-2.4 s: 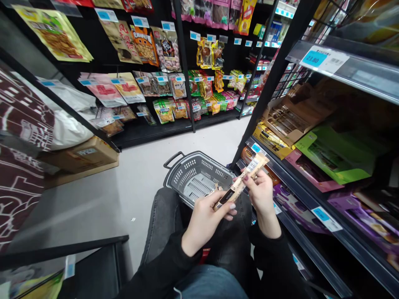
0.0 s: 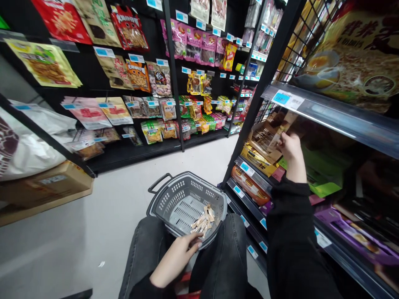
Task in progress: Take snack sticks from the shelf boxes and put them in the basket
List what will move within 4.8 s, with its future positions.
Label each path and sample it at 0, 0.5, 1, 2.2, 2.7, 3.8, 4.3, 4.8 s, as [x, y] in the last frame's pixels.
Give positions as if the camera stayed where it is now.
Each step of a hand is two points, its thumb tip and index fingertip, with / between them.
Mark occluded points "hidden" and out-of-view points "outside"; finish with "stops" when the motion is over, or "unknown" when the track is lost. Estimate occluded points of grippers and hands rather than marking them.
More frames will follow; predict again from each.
beige wrapped snack stick: [276, 139] [240, 203] [231, 203] [221, 205] [208, 214] hidden hidden hidden
beige wrapped snack stick: hidden hidden hidden hidden hidden hidden [230, 185] [224, 196]
left hand: [201, 242]/[205, 236] [218, 225]/[227, 215] [221, 232]/[219, 225] [205, 231]/[203, 223] [191, 239]/[192, 235] [192, 235]/[195, 233] [223, 213]/[230, 202] [227, 223]/[229, 216]
right hand: [280, 130]/[282, 132] [235, 203]/[231, 192] [240, 185]/[240, 185] [236, 180]/[236, 187] [226, 191]/[227, 192] unknown

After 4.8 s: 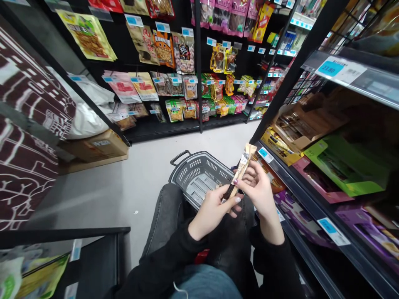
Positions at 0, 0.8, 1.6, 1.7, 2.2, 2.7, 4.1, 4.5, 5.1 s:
beige wrapped snack stick: [241, 172] [243, 176] [234, 173] [231, 175] [225, 184] [217, 184] hidden hidden hidden
beige wrapped snack stick: hidden hidden hidden hidden hidden hidden hidden [277, 135] [228, 196]
left hand: [242, 197]/[243, 191] [239, 201]/[241, 190] [231, 182]/[232, 174] [230, 179]/[232, 175] [223, 179]/[226, 179] [212, 162]/[211, 161] [200, 199]/[202, 198] [210, 188]/[213, 188] [228, 200]/[230, 198]
right hand: [235, 180]/[244, 163] [252, 162]/[249, 158] [235, 178]/[239, 164] [231, 181]/[238, 165] [227, 181]/[224, 176] [218, 198]/[215, 196] [294, 123]/[297, 119] [291, 134]/[287, 140] [231, 204]/[236, 200]

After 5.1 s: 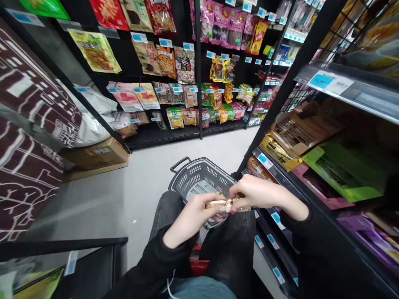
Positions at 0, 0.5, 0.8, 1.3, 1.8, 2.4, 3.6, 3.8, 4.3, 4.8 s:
beige wrapped snack stick: [228, 204] [220, 201] [231, 197] [221, 194] hidden hidden hidden hidden hidden hidden
beige wrapped snack stick: hidden hidden hidden hidden hidden hidden [241, 190] [238, 192] [238, 195] [249, 193]
left hand: [228, 208]/[230, 206] [196, 209]/[207, 204] [220, 222]/[222, 215] [215, 217]/[213, 202] [204, 218]/[204, 214] [210, 217]/[210, 213] [231, 201]/[230, 190] [229, 201]/[227, 190] [225, 203]/[224, 197] [238, 213]/[239, 207]
right hand: [231, 212]/[236, 208] [251, 189]/[246, 191] [255, 179]/[253, 171] [231, 180]/[229, 176] [267, 146]/[263, 146] unknown

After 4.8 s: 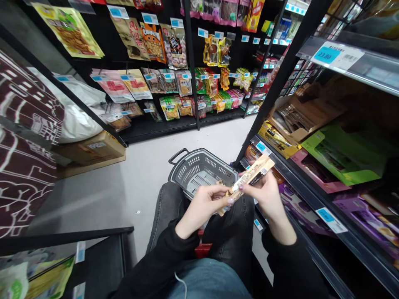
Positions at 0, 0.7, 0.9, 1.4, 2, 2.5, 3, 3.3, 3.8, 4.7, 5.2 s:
beige wrapped snack stick: [246, 180] [241, 184] [235, 181] hidden hidden hidden hidden hidden hidden hidden hidden
beige wrapped snack stick: hidden hidden hidden hidden hidden [239, 155] [214, 191] [226, 191] [239, 196] [221, 185] hidden
left hand: [235, 201]/[236, 194] [226, 218]/[230, 197] [211, 213]/[216, 204] [199, 205]/[202, 204] [201, 209]/[206, 206] [229, 192]/[235, 177] [223, 193]/[228, 189] [237, 212]/[236, 202] [229, 234]/[242, 220] [203, 199]/[203, 191] [204, 200]/[207, 196]
right hand: [242, 183]/[251, 166] [260, 156]/[255, 164] [253, 158]/[248, 163] [263, 133]/[260, 135] [294, 112]/[296, 116] [248, 167]/[245, 167] [221, 188]/[223, 172] [221, 178]/[223, 179] [254, 169]/[248, 177] [232, 168]/[233, 164] [294, 118]/[295, 115]

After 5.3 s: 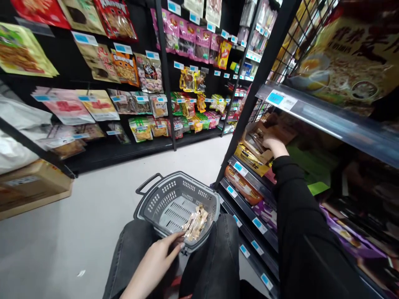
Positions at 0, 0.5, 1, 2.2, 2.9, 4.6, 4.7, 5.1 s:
beige wrapped snack stick: hidden hidden [212, 215] [206, 228] [204, 229] hidden hidden hidden
left hand: [183, 241]/[187, 233] [182, 245]/[186, 236] [204, 224]/[204, 196] [201, 224]/[199, 224] [190, 227]/[189, 210] [176, 239]/[178, 234] [177, 236]/[179, 231] [198, 222]/[200, 205]
right hand: [265, 146]/[265, 141] [269, 136]/[271, 136] [234, 219]/[221, 211] [229, 225]/[219, 219] [231, 227]/[233, 231] unknown

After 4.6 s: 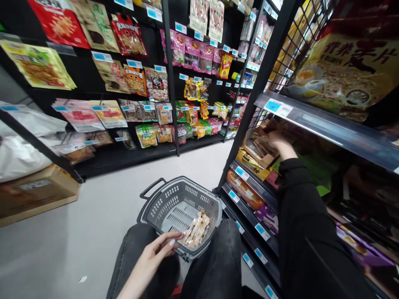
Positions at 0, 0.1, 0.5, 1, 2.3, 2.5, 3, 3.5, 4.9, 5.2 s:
beige wrapped snack stick: hidden hidden [214, 214] [207, 225] [203, 218] hidden hidden hidden hidden hidden
beige wrapped snack stick: hidden hidden hidden hidden hidden hidden hidden [266, 141] [206, 223] [207, 221]
left hand: [179, 240]/[181, 236] [180, 237]/[182, 233] [200, 221]/[202, 206] [192, 235]/[193, 225] [189, 253]/[190, 244] [188, 252]/[192, 247] [196, 253]/[202, 246] [192, 250]/[197, 245] [184, 223]/[184, 223] [180, 226]/[187, 224]

